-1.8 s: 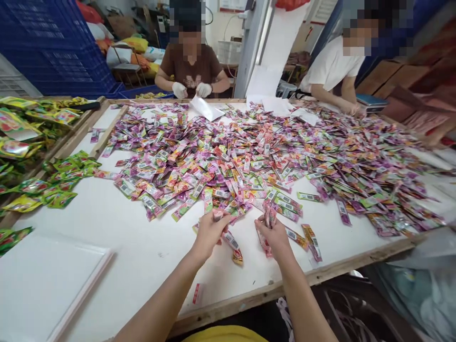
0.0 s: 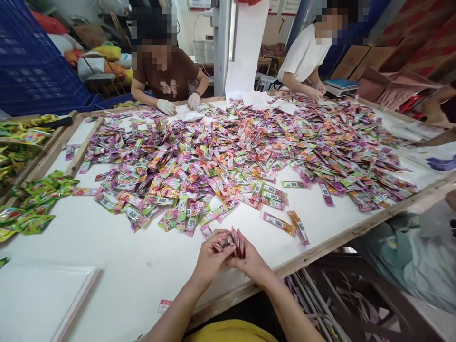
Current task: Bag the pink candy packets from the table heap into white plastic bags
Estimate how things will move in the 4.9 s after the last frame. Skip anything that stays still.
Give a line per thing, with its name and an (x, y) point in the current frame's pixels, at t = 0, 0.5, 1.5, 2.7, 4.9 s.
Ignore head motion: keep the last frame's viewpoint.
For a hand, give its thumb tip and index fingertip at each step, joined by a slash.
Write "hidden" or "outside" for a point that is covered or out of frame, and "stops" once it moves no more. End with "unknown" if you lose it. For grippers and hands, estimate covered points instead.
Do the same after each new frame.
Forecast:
bunch of pink, green and purple candy packets: (232, 243) (228, 267) (200, 259) (192, 255) hidden
left hand: (235, 245)/(235, 238) (242, 268)/(243, 262) (206, 247)/(206, 249) (205, 249)/(204, 247) unknown
right hand: (226, 259)/(226, 238) (241, 286)/(228, 257) (267, 194)/(259, 185) (240, 185)/(243, 181) (290, 178)/(286, 176)

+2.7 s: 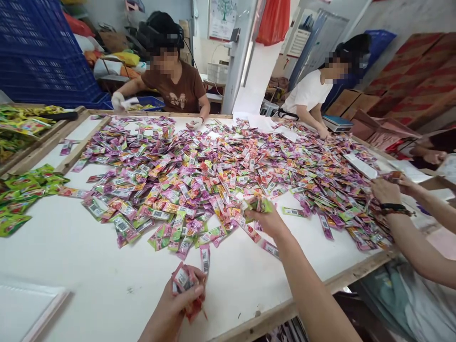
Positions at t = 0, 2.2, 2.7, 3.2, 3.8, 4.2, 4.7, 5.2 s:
bunch of pink, green and purple candy packets: (187, 289) hidden hidden hidden (150, 295) stops
right hand: (247, 211)/(249, 206) (293, 207)/(289, 204) (270, 187)/(270, 184) (241, 186)/(238, 186) (209, 189)/(209, 181) (211, 197)/(214, 192) (204, 204)/(201, 202) (191, 244)/(186, 251)

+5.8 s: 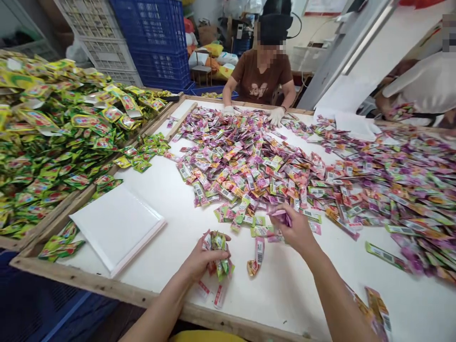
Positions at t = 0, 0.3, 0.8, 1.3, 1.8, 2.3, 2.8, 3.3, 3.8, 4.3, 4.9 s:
bunch of pink, green and purple candy packets: (217, 254) (225, 259) (232, 276) (236, 270) (233, 265) (223, 261) (222, 258) (206, 238) stops
left hand: (227, 254)/(227, 239) (232, 270)/(233, 239) (245, 302)/(244, 254) (245, 286)/(242, 255) (238, 272)/(235, 253) (228, 243)/(226, 250) unknown
right hand: (266, 220)/(264, 217) (232, 248)/(234, 248) (245, 261)/(235, 230) (255, 245)/(237, 240) (250, 262)/(235, 259) (232, 272)/(234, 257) (229, 278)/(233, 256) (303, 285)/(295, 277) (367, 293)/(371, 291) (304, 225)/(310, 226) (318, 214)/(323, 212)

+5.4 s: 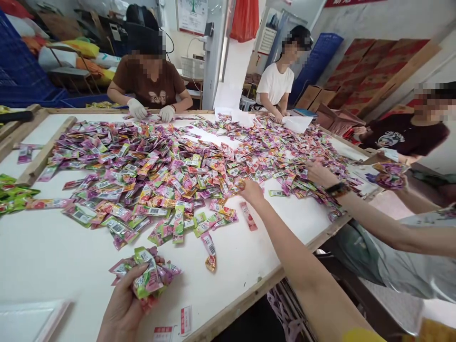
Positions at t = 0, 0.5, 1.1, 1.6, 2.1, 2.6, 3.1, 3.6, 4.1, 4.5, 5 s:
bunch of pink, green and purple candy packets: (147, 274) (153, 275) (162, 282) (175, 294) (153, 305) (152, 293) (160, 277) (209, 229) (181, 274) (179, 269) (189, 257)
white plastic bag: (30, 323) (30, 323) (30, 323) (30, 323) (30, 323) (30, 323) (30, 323) outside (91, 320) (120, 298) (176, 205)
left hand: (152, 265)/(152, 253) (155, 268)/(154, 252) (169, 277)/(170, 253) (185, 294)/(177, 267) (167, 296)/(156, 275) (160, 303)/(153, 267) (62, 330)/(73, 314) (126, 301)/(134, 287) (167, 259)/(167, 269) (157, 279)/(165, 265) (165, 260)/(160, 246)
right hand: (235, 194)/(238, 190) (238, 190)/(238, 184) (211, 211)/(211, 206) (178, 265)/(179, 246) (161, 280)/(160, 249) (145, 335)/(150, 263) (155, 295)/(159, 288) (195, 243)/(201, 230) (197, 268)/(181, 259) (191, 258)/(185, 246) (188, 257)/(189, 242)

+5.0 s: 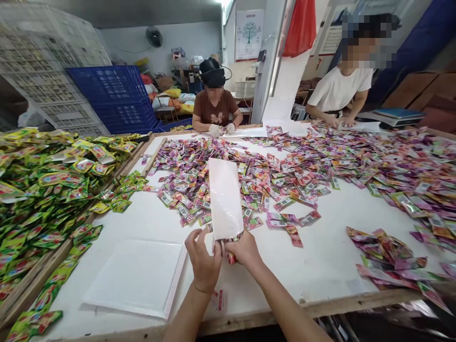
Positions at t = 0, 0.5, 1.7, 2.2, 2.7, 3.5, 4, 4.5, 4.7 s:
white plastic bag: (225, 198) (221, 210) (238, 239) (240, 264) (240, 257) (241, 251) (233, 242) stops
left hand: (212, 240)/(210, 227) (224, 254)/(225, 235) (249, 286)/(245, 267) (245, 308)/(233, 318) (251, 248)/(260, 241) (234, 295)/(254, 278) (225, 277)/(227, 284) (222, 266)/(216, 282) (223, 266)/(214, 283)

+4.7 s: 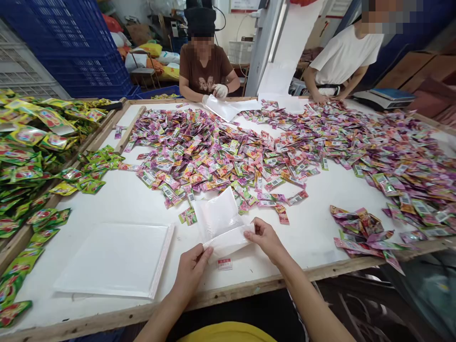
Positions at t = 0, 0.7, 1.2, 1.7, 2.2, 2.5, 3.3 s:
white plastic bag: (221, 223) (220, 219) outside outside stops
small bunch of pink candy packets: hidden hidden hidden hidden (307, 194) (280, 209) (245, 226)
right hand: (245, 233)/(253, 231) (236, 246)/(237, 233) outside (310, 180)/(303, 178) (303, 195)/(303, 198) (284, 212)/(289, 215) (264, 235)/(258, 231)

